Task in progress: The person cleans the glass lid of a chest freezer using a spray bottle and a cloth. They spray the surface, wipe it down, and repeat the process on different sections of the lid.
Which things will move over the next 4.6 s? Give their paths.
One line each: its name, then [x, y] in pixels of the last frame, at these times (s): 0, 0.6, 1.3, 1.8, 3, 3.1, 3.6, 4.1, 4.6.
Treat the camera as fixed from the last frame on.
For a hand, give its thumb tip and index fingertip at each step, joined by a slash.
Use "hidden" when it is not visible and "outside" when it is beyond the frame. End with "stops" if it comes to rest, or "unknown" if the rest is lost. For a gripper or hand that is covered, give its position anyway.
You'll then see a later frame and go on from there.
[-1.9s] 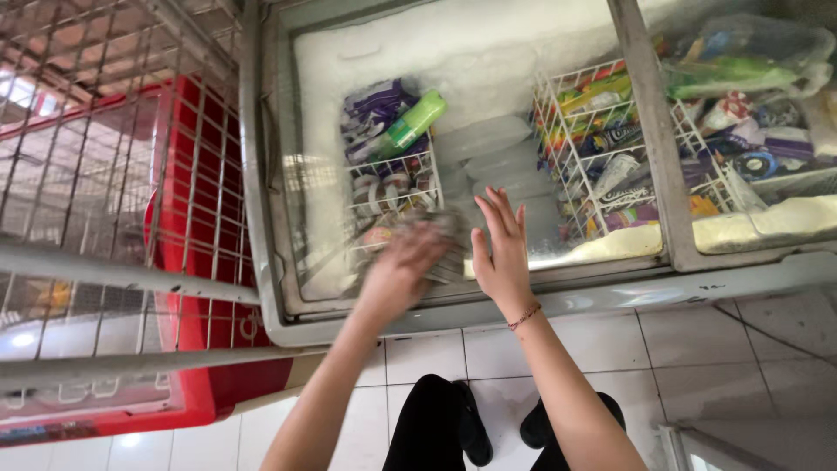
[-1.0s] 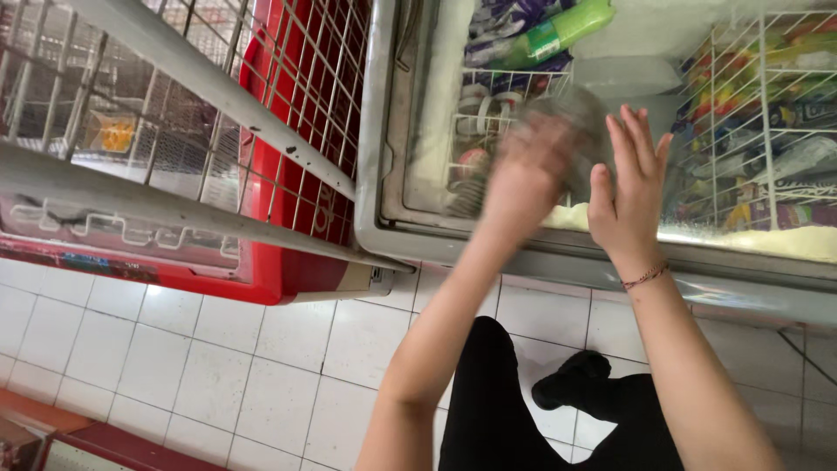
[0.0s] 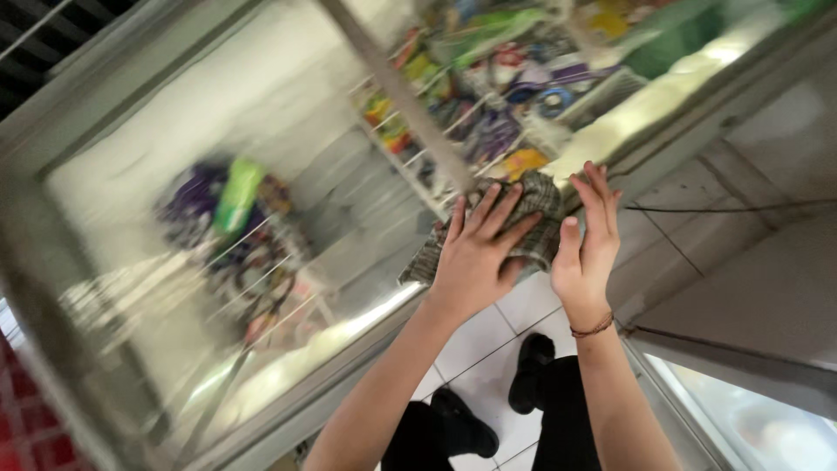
grey checkered cloth: [504, 225] [588, 171] [638, 68] [684, 48] [572, 212] [536, 235] [511, 262] [368, 363] [224, 459]
left hand: [508, 265]/[529, 221] [633, 173]/[675, 121] [677, 35]/outside [732, 33]/outside [631, 215]/[660, 188] [582, 251]/[611, 224] [548, 286]/[564, 260] [377, 402]/[389, 381] outside
right hand: [569, 213]/[570, 178] [757, 62]/[762, 39] outside outside [743, 175]/[763, 151] [720, 198]/[740, 171] [646, 300]/[663, 257] [414, 386]/[420, 334] outside

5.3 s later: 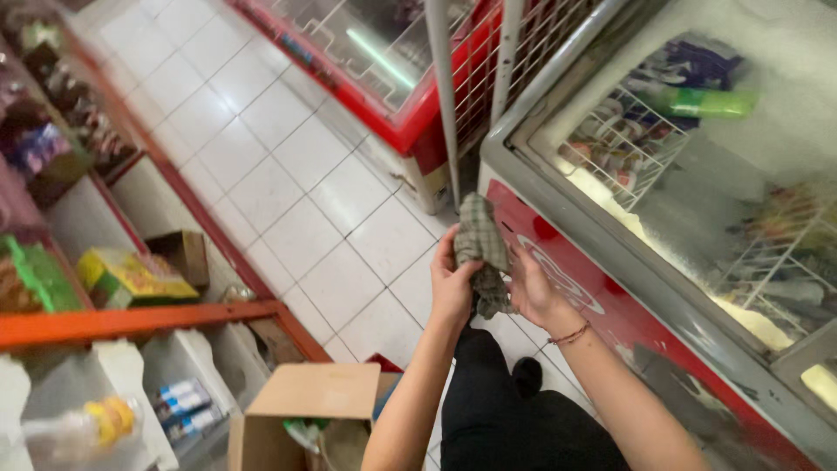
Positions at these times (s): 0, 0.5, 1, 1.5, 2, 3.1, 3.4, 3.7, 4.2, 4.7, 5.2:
grey checkered cloth: [481, 255] [451, 353] [380, 408] [369, 247] stops
open cardboard box of snacks: [314, 425] [314, 425] [337, 466] [345, 452] [344, 459] [374, 371] [376, 372] [371, 365] [363, 380] [340, 419] [331, 426]
left hand: [480, 262]/[466, 220] [434, 436]/[426, 408] outside outside outside outside outside outside outside outside outside
right hand: [515, 240]/[487, 240] [436, 369]/[424, 364] outside/[331, 460] [340, 454]/[317, 431] [354, 415]/[331, 403] [400, 337]/[381, 323] [408, 332]/[388, 318] [401, 322]/[383, 310] [391, 318]/[370, 310] [379, 374]/[363, 363] [380, 413]/[366, 390]

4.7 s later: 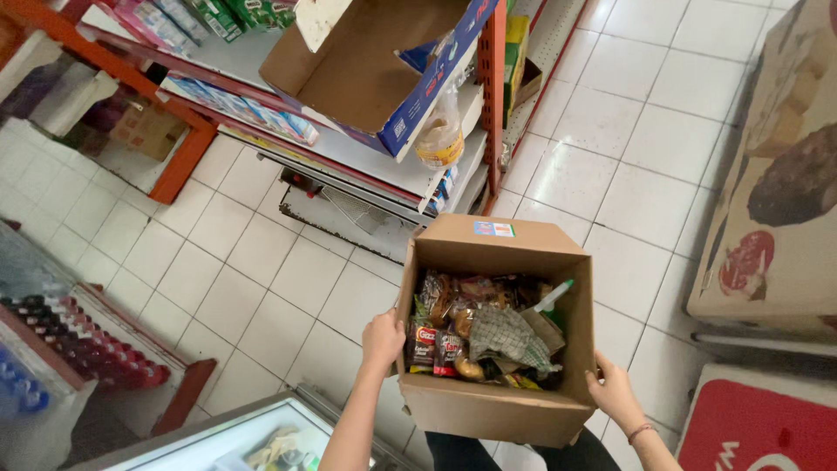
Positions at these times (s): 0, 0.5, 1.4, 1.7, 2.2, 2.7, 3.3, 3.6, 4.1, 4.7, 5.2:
open cardboard box of snacks: [494, 330] [481, 321] [486, 317] [541, 314] [669, 267] [678, 268] [682, 303] [693, 298] stops
green spray bottle: [553, 302] [553, 302] [553, 302] [553, 302] [553, 302] [553, 302] [553, 302] [553, 302] [553, 302] [733, 282] [750, 286]
left hand: [400, 322]/[396, 320] [390, 298]/[389, 296] [405, 299]/[399, 299] [454, 300]/[448, 299] [586, 262]/[573, 262] [605, 260]/[592, 262] [601, 297]/[580, 292] [650, 276]/[623, 268] [752, 280]/[747, 265] [777, 291]/[762, 287] [797, 274]/[801, 268]
right hand: [585, 368]/[585, 344] [550, 385]/[563, 360] [564, 390]/[575, 357] [637, 379]/[655, 355] [695, 330]/[756, 358] [692, 336]/[745, 345] [692, 372]/[756, 399] [733, 382]/[811, 412] [830, 370]/outside [748, 327]/[787, 339] [765, 333]/[805, 342]

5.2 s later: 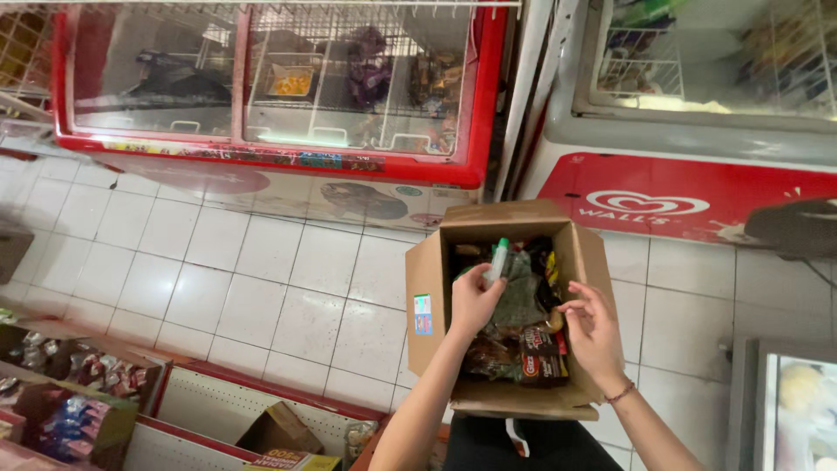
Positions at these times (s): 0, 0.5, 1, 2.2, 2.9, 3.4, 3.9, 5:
green spray bottle: [494, 272] [489, 282] [254, 245] [24, 163] [44, 135] [45, 134] [103, 140] [205, 159]
left hand: [502, 281]/[490, 269] [481, 297]/[478, 273] [246, 261]/[259, 237] [1, 132]/outside [28, 91]/[38, 98] [58, 91]/[65, 102] [125, 102]/[133, 108] [230, 123]/[233, 125]
right hand: [571, 311]/[570, 286] [515, 258]/[513, 231] [317, 246]/[315, 222] [88, 209]/[70, 155] [59, 157]/[65, 125] [48, 150]/[69, 122] [116, 162]/[145, 137] [209, 181]/[240, 152]

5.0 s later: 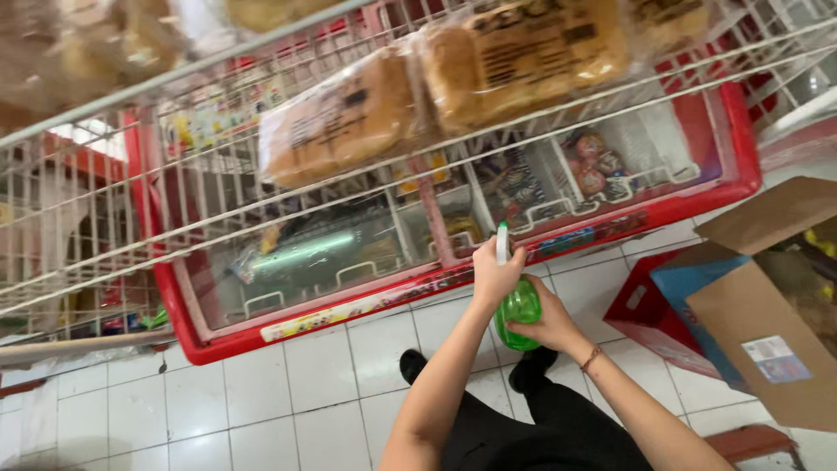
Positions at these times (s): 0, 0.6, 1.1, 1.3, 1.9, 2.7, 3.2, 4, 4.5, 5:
green spray bottle: [515, 304] [659, 263] [783, 217] [815, 199] [613, 255] [247, 353] [82, 429] outside [142, 315] [429, 250]
left hand: [520, 247]/[513, 248] [687, 204]/[673, 209] outside outside [667, 187]/[627, 192] [163, 315]/[158, 320] outside outside outside [460, 190]/[379, 167]
right hand: [508, 326]/[519, 275] [655, 284]/[671, 238] [739, 255]/[794, 190] [760, 239]/[824, 166] [601, 302]/[614, 210] [266, 397]/[233, 326] outside/[49, 410] outside [161, 369]/[139, 288] [403, 304]/[425, 210]

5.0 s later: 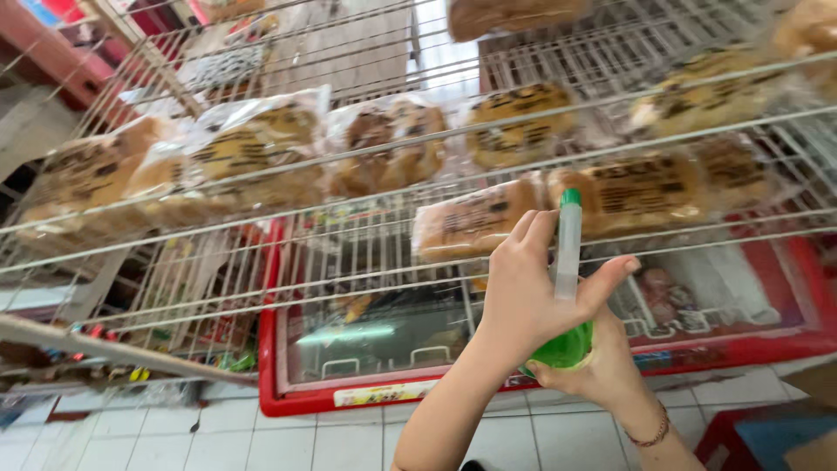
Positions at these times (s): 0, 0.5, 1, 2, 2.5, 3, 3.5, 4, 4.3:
green spray bottle: [562, 321] outside outside outside outside outside outside outside hidden
left hand: [631, 265]/[564, 247] outside outside outside outside outside outside outside outside
right hand: [532, 364]/[556, 291] [836, 328]/outside outside outside outside outside outside outside outside

